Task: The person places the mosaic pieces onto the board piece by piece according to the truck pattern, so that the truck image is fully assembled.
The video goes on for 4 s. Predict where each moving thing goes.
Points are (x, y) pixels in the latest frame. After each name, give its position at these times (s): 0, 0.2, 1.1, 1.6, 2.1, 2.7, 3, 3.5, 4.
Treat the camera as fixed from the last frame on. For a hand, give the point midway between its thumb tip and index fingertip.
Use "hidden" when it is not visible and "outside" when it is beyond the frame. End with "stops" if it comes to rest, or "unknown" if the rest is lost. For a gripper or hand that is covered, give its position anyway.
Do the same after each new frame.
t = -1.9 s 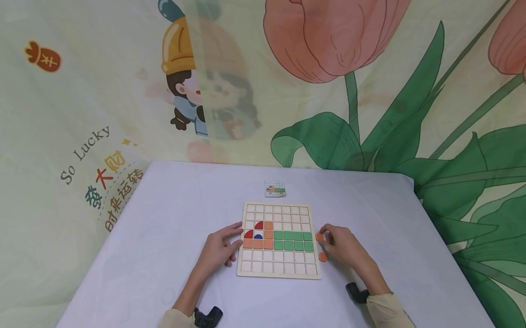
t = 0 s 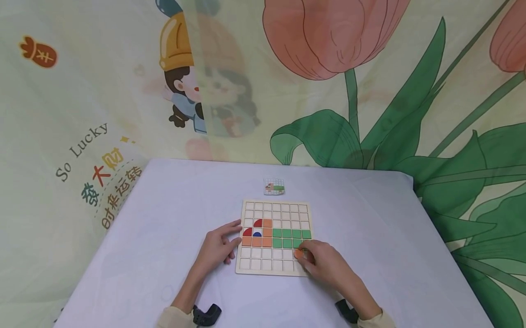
orange round mosaic piece: hidden hidden (322, 255) (322, 254) (316, 253) (288, 252) (275, 251) (258, 252) hidden
right hand: (297, 258) (297, 258) (320, 259) (321, 258) (315, 257) (284, 255) (273, 255) (256, 254) unknown

